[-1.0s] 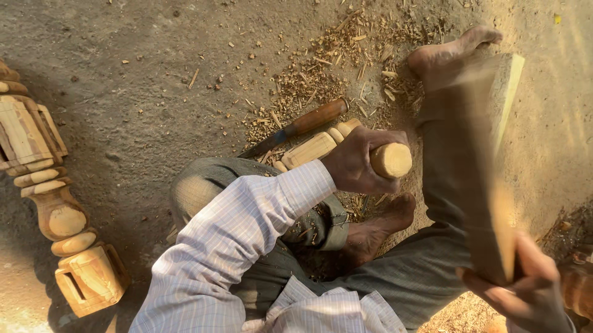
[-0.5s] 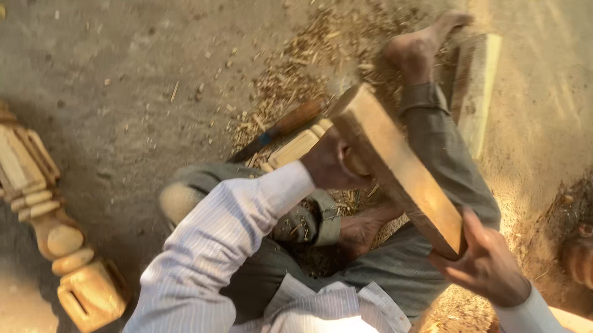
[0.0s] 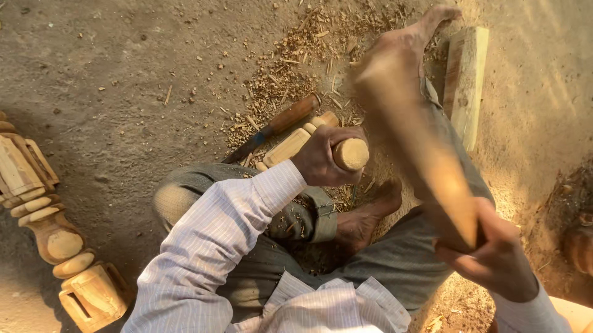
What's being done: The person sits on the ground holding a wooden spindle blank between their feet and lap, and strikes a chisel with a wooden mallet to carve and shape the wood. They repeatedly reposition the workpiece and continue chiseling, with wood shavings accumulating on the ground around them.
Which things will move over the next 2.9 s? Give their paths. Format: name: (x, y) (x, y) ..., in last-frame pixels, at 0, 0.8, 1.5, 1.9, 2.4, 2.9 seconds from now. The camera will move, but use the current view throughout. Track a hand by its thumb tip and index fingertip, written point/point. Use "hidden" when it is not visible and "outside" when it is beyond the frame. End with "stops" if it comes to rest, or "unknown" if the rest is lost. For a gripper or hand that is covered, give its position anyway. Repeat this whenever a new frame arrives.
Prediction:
rectangular wooden mallet: (422, 157) (479, 126) (353, 169) (363, 164) (393, 162) (367, 170)
chisel with round pale wooden handle: (347, 155) (343, 155) (317, 166) (321, 160) stops
left hand: (360, 176)/(361, 156) (357, 175)/(359, 157) (337, 174)/(339, 150) (342, 169)/(343, 148) (346, 171)/(351, 146) (348, 178)/(350, 152)
right hand: (437, 247)/(448, 218) (441, 243)/(453, 210) (403, 246)/(408, 201) (401, 242)/(410, 207) (401, 253)/(417, 207) (408, 249)/(417, 205)

